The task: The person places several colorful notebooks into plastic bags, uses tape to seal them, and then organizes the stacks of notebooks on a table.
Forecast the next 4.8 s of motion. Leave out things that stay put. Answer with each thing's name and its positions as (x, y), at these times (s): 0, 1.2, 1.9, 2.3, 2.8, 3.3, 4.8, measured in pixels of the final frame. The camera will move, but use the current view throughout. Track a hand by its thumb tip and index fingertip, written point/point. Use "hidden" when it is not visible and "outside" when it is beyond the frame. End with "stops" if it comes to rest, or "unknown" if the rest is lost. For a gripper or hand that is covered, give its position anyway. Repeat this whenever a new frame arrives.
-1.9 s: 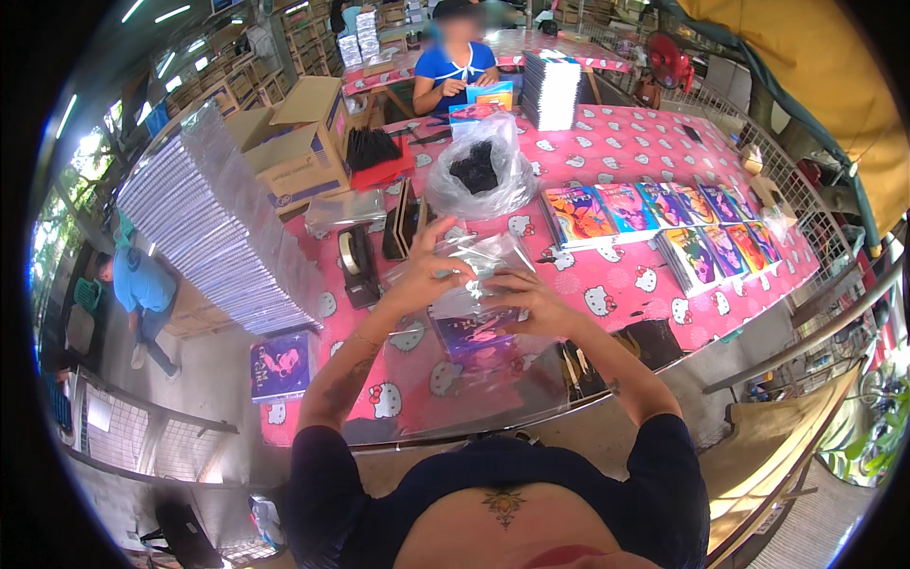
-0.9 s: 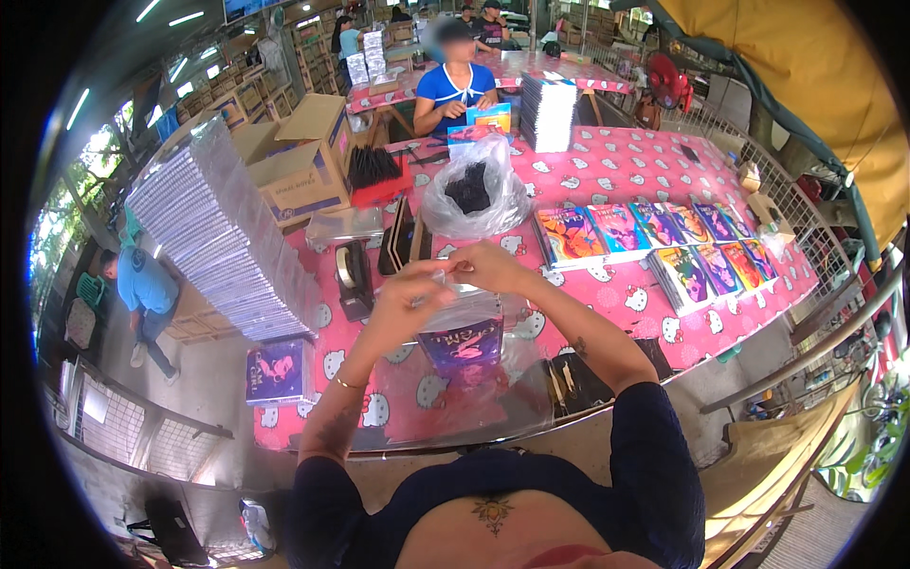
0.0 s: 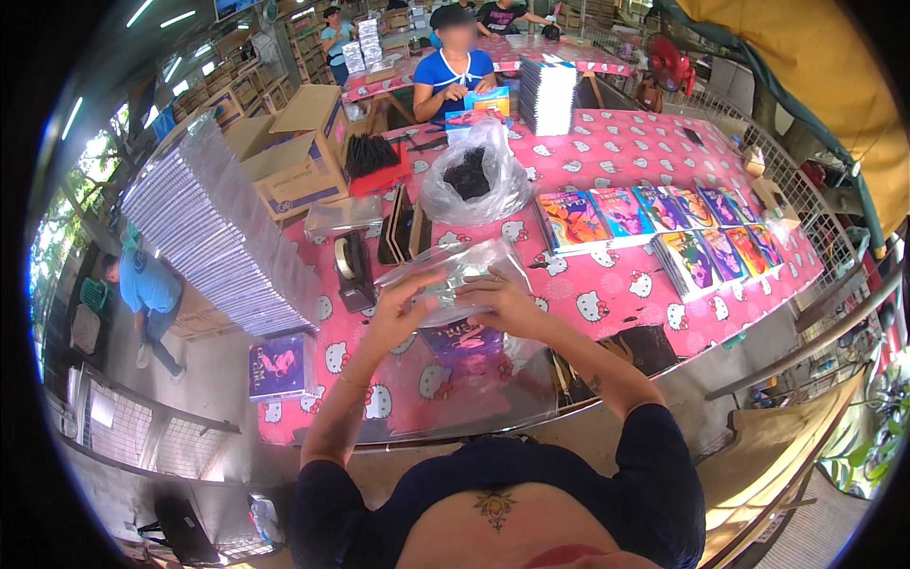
purple notebook bundle in clear plastic bag: (464, 327) (445, 322) (453, 320) (453, 319) (314, 359) (269, 363) (408, 325)
left hand: (442, 307)/(442, 281) (341, 284)/(343, 286) (450, 286)/(445, 278) (426, 307)/(434, 288) (303, 369)/(293, 375) (264, 377)/(265, 390) (731, 272)/(735, 242)
right hand: (474, 326)/(460, 295) (464, 289)/(464, 280) (471, 290)/(469, 280) (489, 307)/(489, 273) (466, 305)/(461, 290) (484, 331)/(479, 325) (759, 276)/(764, 272)

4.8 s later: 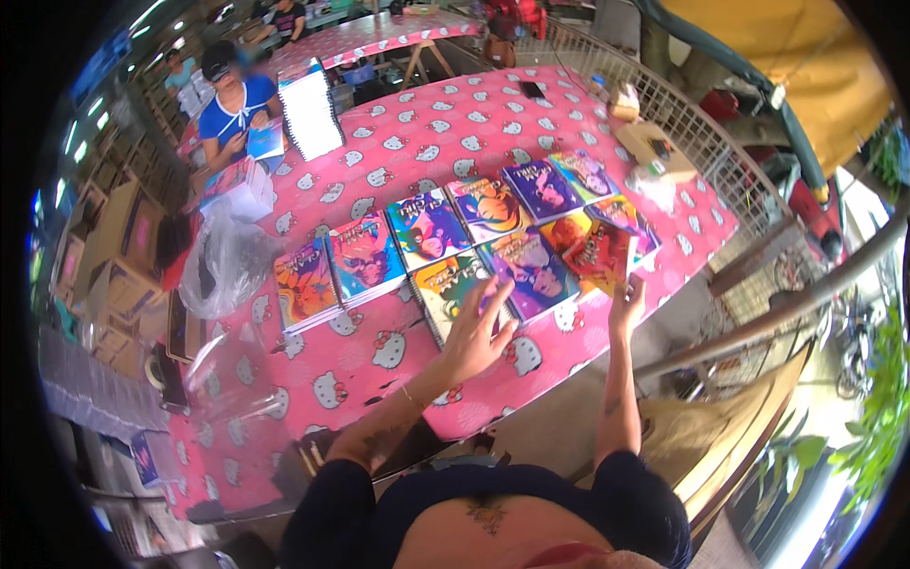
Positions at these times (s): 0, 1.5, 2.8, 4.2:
red and yellow notebook: (594, 256) (366, 403) (345, 378) hidden
green and yellow notebook: (452, 292) (452, 292) (312, 385) (329, 376)
lavender and blue notebook: (529, 270) (529, 270) (427, 313) hidden
orange multicolor notebook: (306, 282) (306, 282) (306, 282) (271, 319)
left hand: (517, 326)/(512, 283) (338, 373)/(319, 361) (269, 331)/(268, 310) (226, 309)/(232, 297)
right hand: (619, 285)/(629, 277) (253, 392)/(236, 370) (462, 322)/(464, 276) (492, 227)/(506, 205)

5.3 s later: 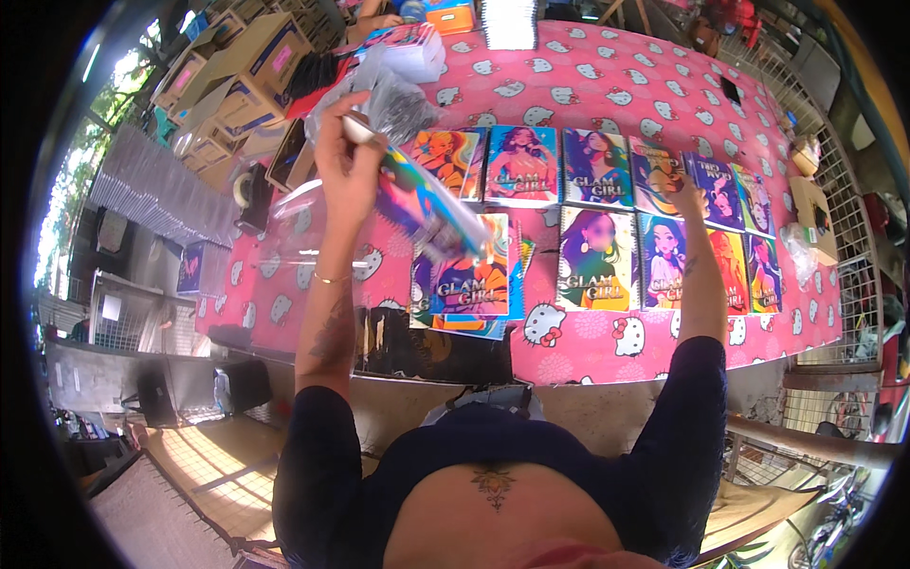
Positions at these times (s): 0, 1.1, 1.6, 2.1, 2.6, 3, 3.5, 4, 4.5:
teal and purple notebook: (424, 196) (478, 264) (503, 250) (503, 250) hidden hidden hidden hidden hidden
dark purple notebook: (717, 193) (717, 193) (727, 196) (648, 189) (424, 190) (472, 274) (472, 274) hidden hidden
pastel multicolor notebook: (755, 201) (755, 201) (755, 201) (754, 200) (529, 243) hidden hidden hidden hidden
red and yellow notebook: (728, 270) (728, 270) (728, 270) (728, 270) (728, 270) (728, 270) (736, 269) (414, 216) (453, 262)
purple and yellow notebook: (764, 273) (764, 273) (764, 273) (764, 273) (764, 273) (764, 273) (774, 280) (488, 257) hidden
left hand: (381, 133)/(373, 98) (459, 264)/(450, 233) (606, 200)/(603, 166) (635, 179)/(615, 157) (407, 192)/(399, 167) (596, 283)/(592, 245) (699, 268)/(708, 258) (430, 303)/(441, 272) (430, 262)/(427, 246)
right hand: (664, 193)/(685, 176) (504, 277)/(524, 245) (686, 212)/(702, 201) (764, 210)/(776, 198) (548, 280)/(562, 232) (684, 265)/(691, 249) (756, 286)/(761, 274) (532, 277)/(506, 266) (492, 253)/(513, 234)

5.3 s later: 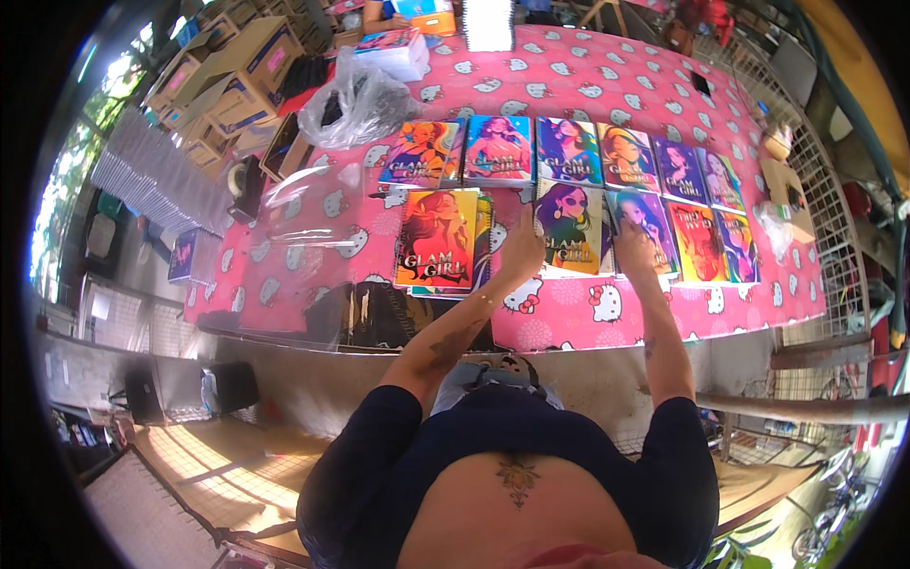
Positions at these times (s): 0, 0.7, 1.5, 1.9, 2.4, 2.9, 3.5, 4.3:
green and yellow notebook: (572, 228) (429, 234) hidden hidden hidden hidden hidden hidden
lavender and blue notebook: (643, 230) (484, 246) hidden hidden hidden hidden hidden hidden
orange multicolor notebook: (424, 152) (424, 152) (424, 243) (419, 241) hidden hidden hidden hidden
teal and purple notebook: (569, 151) (569, 151) (569, 151) (576, 150) (392, 103) (460, 208) (460, 208) hidden
orange and cream notebook: (627, 156) (627, 156) (627, 156) (633, 157) (467, 213) hidden hidden hidden
dark purple notebook: (680, 169) (680, 169) (680, 169) (680, 169) (680, 169) (689, 171) (584, 162) (437, 230)
pastel multicolor notebook: (722, 179) (722, 179) (722, 179) (722, 179) (722, 179) (722, 179) (712, 152) hidden
left hand: (543, 234)/(531, 210) (399, 221)/(389, 203) (382, 263)/(376, 244) (548, 169)/(528, 152) (369, 151)/(369, 121) (511, 175)/(506, 151) (559, 160)/(555, 140) (447, 205)/(438, 183)
right hand: (620, 236)/(628, 218) (495, 189)/(487, 170) (506, 215)/(492, 207) (605, 165)/(613, 155) (500, 227)/(489, 206) (660, 186)/(667, 179) (712, 163)/(717, 152) (598, 230)/(603, 205)

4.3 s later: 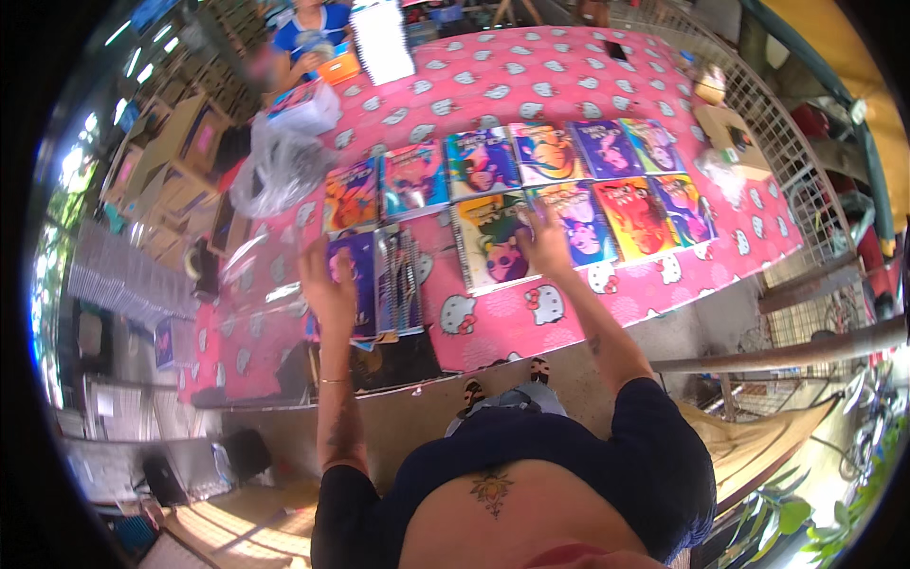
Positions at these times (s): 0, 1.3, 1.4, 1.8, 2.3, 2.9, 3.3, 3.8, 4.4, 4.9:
green and yellow notebook: (495, 239) (495, 239) (497, 238) (446, 255) (356, 290) (351, 281) hidden hidden hidden hidden
orange multicolor notebook: (351, 193) (351, 193) (351, 193) (351, 193) (351, 193) (301, 180) (324, 287) (350, 281) (365, 269) (360, 267)
pink and blue notebook: (414, 176) (414, 176) (414, 176) (414, 176) (414, 176) (377, 189) (393, 269) hidden hidden hidden
left hand: (357, 254)/(343, 235) (414, 246)/(404, 221) (472, 267)/(472, 239) (399, 249)/(402, 222) (356, 238)/(342, 227) (286, 195)/(282, 183) (325, 218)/(322, 190) (324, 266)/(328, 256) (315, 256)/(338, 253) (319, 261)/(335, 253)
right hand: (524, 233)/(522, 207) (502, 288)/(501, 247) (577, 275)/(571, 234) (603, 240)/(602, 231) (431, 260)/(417, 244) (412, 230)/(402, 215) (402, 278)/(411, 250) (379, 264)/(401, 230) (410, 220)/(401, 222) (414, 214)/(412, 215)

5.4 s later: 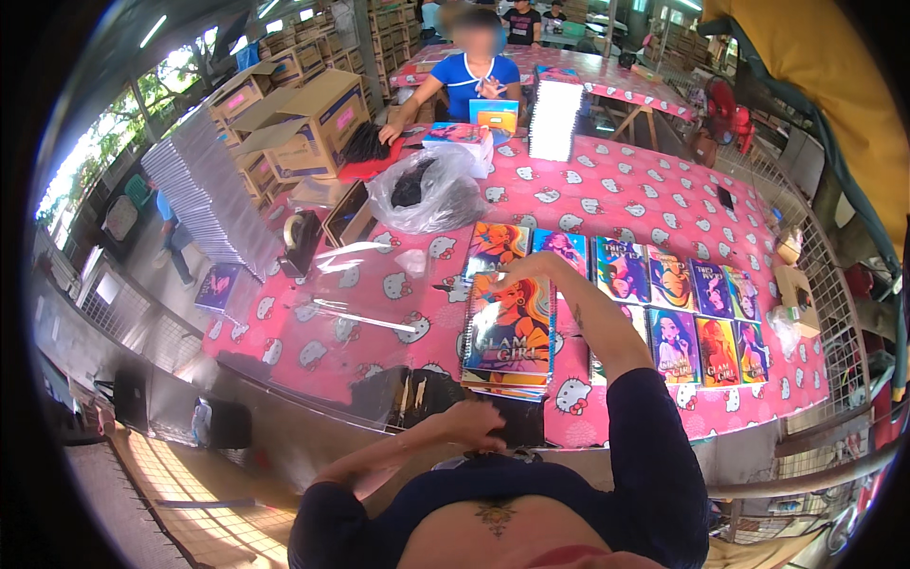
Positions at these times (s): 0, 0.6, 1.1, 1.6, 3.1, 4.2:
teal and purple notebook: (621, 269) (621, 269) (623, 267) (629, 186) (572, 319) hidden
orange and cream notebook: (671, 279) (671, 279) (664, 277) (680, 256) hidden hidden
dark purple notebook: (711, 289) (711, 289) (711, 289) (711, 289) (698, 211) (482, 310)
pastel multicolor notebook: (742, 294) (742, 294) (742, 294) (742, 294) (733, 257) hidden
left hand: (509, 432)/(504, 416) (521, 416)/(512, 404) (611, 282)/(595, 265) (572, 157)/(564, 148) (666, 182)/(662, 167) (708, 386)/(713, 376)
right hand: (489, 290)/(495, 275) (524, 268)/(516, 248) (661, 293)/(674, 277) (677, 265)/(677, 239) (747, 287)/(751, 262) (732, 354)/(739, 343)

